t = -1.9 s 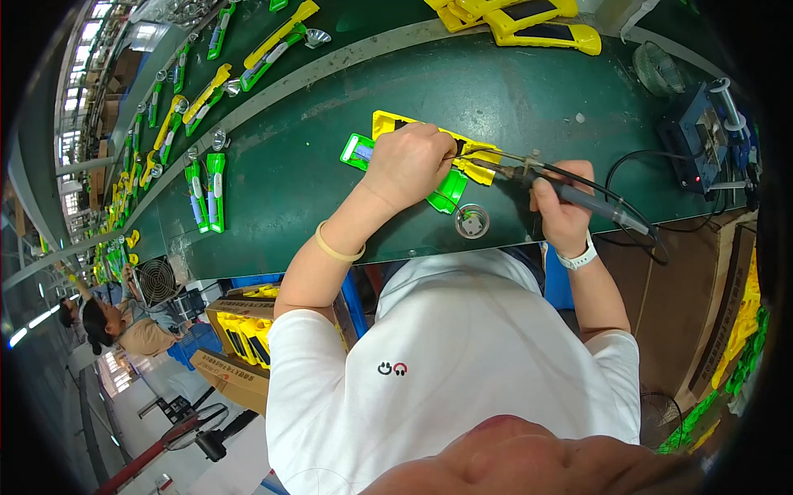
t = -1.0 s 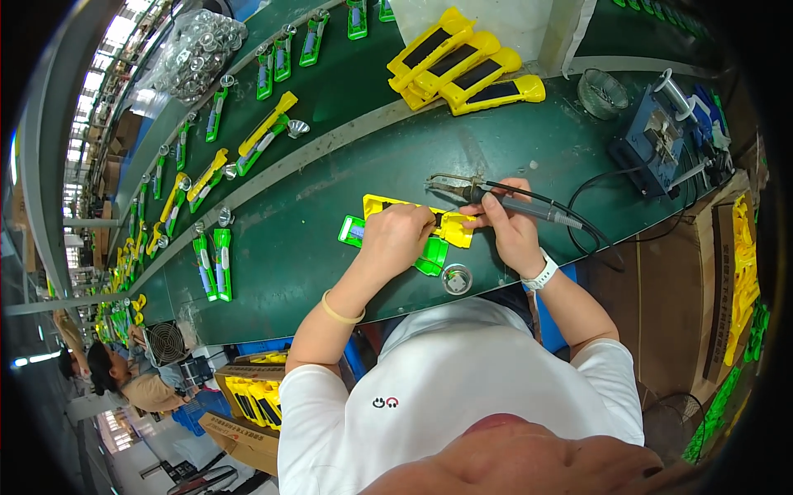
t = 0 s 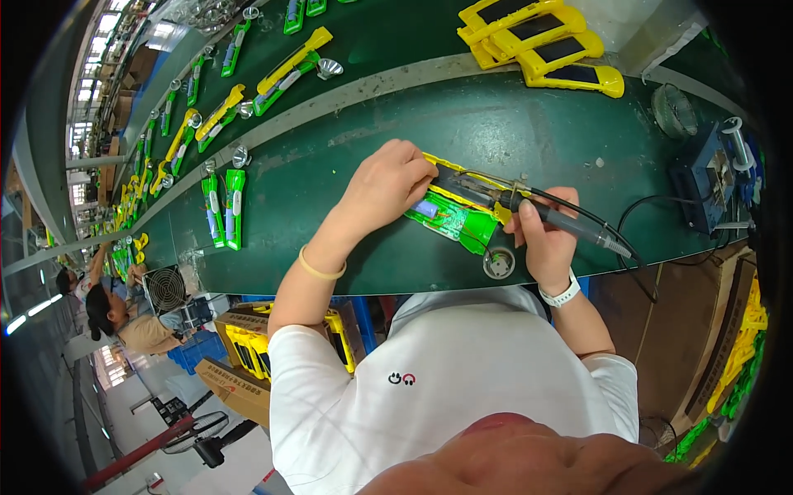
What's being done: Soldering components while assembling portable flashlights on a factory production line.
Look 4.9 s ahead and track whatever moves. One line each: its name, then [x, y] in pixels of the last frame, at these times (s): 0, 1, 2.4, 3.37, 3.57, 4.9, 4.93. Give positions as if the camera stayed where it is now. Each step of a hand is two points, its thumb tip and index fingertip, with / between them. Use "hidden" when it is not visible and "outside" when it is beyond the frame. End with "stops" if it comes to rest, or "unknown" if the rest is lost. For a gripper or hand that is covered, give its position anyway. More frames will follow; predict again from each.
soldering iron with solder feeder: [548, 215] [522, 204] [624, 175] [650, 220] [650, 236] [642, 238] [643, 241]
yellow flashlight shell with solar panel: [456, 187] [446, 182] [469, 189] [472, 189] [472, 189] [346, 15] [354, 15]
green flashlight body with battery and reflector: [446, 218] [446, 218] [446, 218] [446, 218] [446, 218] [351, 28] [356, 29]
yellow flashlight shell with solar panel: [502, 9] [502, 9] [502, 9] [516, 7] [522, 5] [567, 190] [568, 195]
left hand: [426, 182]/[428, 175] [417, 177]/[421, 172] [419, 175]/[421, 171] [474, 17]/[461, 7] [479, 9]/outside [357, 53]/[339, 23] [361, 58]/[343, 22]
right hand: [526, 203]/[541, 197] [490, 198]/[505, 191] [627, 169]/[621, 158] [667, 225]/[652, 194] [664, 248]/[651, 214] [649, 254]/[644, 228] [650, 259]/[645, 236]

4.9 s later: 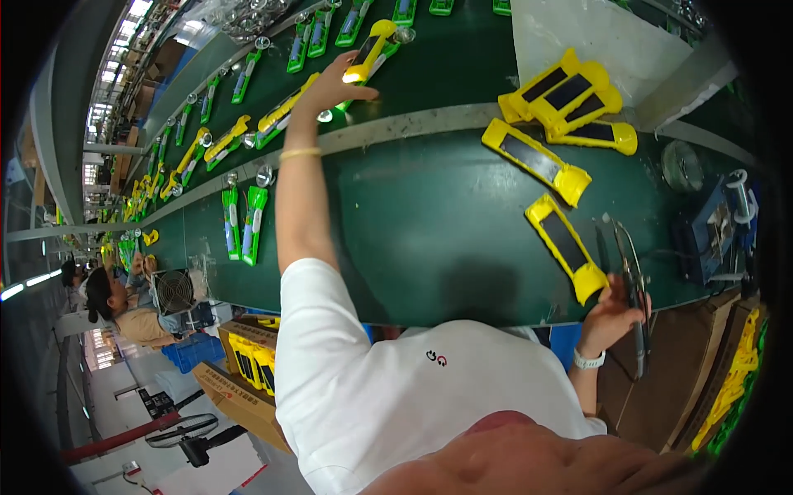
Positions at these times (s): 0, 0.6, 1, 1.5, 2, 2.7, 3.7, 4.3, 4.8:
soldering iron with solder feeder: [636, 295] [621, 290] [621, 290] [623, 295] [627, 279] [635, 306] [624, 282] [589, 278] [592, 274]
yellow flashlight shell with solar panel: [369, 52] [347, 61] stops
green flashlight body with battery and reflector: [370, 67] [342, 85] stops
yellow flashlight shell with solar panel: [566, 247] [555, 240] [554, 240] [554, 247] [551, 255] [492, 199] stops
green flashlight body with battery and reflector: [352, 22] [352, 22] [348, 19] [326, 19] [347, 197] [350, 207] [492, 244] [487, 240] [487, 239]
green flashlight body with battery and reflector: [320, 31] [320, 31] [331, 19] [314, 23] [306, 159] [273, 207] stops
left hand: [374, 96]/[358, 54] [323, 39]/[298, 36] [356, 23]/[329, 22] [332, 42]/[306, 28] [314, 197]/[304, 175] [336, 213]/[333, 186] [471, 255]/[481, 237] [488, 247]/[491, 242] [488, 245]/[489, 242]
right hand: [639, 313]/[638, 289] [629, 307]/[627, 282] [626, 300]/[625, 275] [623, 292]/[623, 270] [627, 277]/[625, 258] [640, 321]/[637, 291] [622, 275]/[626, 264] [568, 267]/[582, 261] [573, 266]/[586, 257]

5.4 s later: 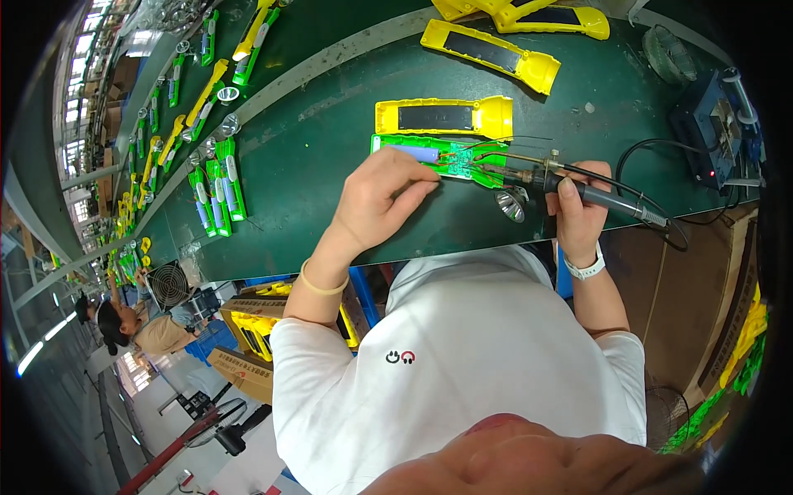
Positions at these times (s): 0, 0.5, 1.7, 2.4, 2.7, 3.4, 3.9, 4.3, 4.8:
soldering iron with solder feeder: [582, 191] [583, 188] [581, 190] [630, 165] [617, 137] [616, 153] [588, 155] [578, 160] [591, 130]
green flashlight body with battery and reflector: [439, 158] [439, 158] [441, 156] [424, 152] stops
left hand: [429, 191]/[430, 179] [369, 195]/[386, 179] [428, 180]/[449, 168] [480, 139]/[477, 129] [492, 150]/[491, 137] [465, 129]/[464, 122] [467, 136]/[466, 131] [470, 134]/[467, 130] [471, 131]/[467, 125]
right hand: [559, 182]/[573, 174] [563, 178]/[575, 170] [560, 180]/[572, 170] [626, 149]/[626, 142] [604, 121]/[607, 116] [601, 135]/[607, 132] [559, 148]/[575, 140] [545, 154]/[563, 145] [562, 116]/[571, 104]

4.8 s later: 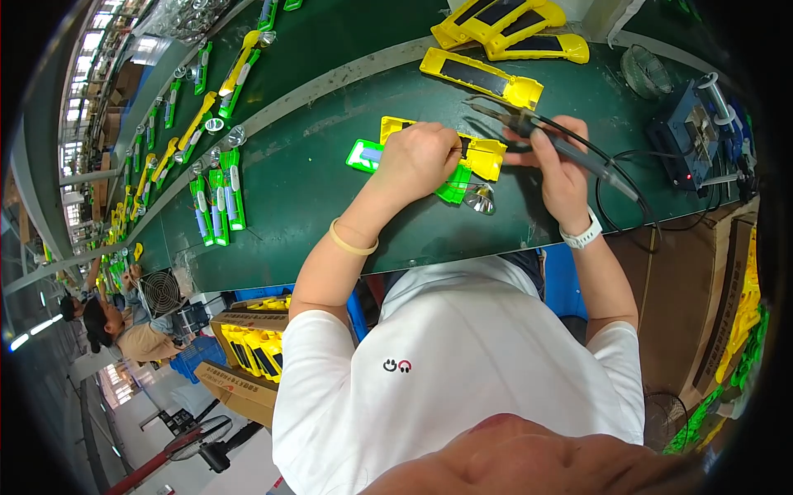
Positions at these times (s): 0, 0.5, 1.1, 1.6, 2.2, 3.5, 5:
soldering iron with solder feeder: [564, 147] [556, 146] [499, 154] [507, 154] [578, 143] [566, 150] [573, 201]
yellow flashlight shell with solar panel: [442, 146] [447, 146] [415, 138] [418, 139] [442, 147] [305, 24] [305, 24]
yellow flashlight shell with solar panel: [481, 78] [481, 78] [481, 78] [481, 78] [481, 92] [471, 91] [475, 127]
green flashlight body with battery and reflector: outside outside outside outside outside outside [481, 147]
left hand: [454, 154]/[451, 149] [424, 155]/[413, 140] [394, 143]/[398, 139] [394, 141]/[394, 136] [393, 142]/[395, 137] [290, 9]/[271, 13] [456, 178]/[459, 170]
right hand: [536, 136]/[545, 125] [531, 136]/[541, 126] [465, 152]/[483, 140] [474, 154]/[491, 141] [568, 128]/[564, 114] [572, 153]/[565, 140] [550, 188]/[564, 182]

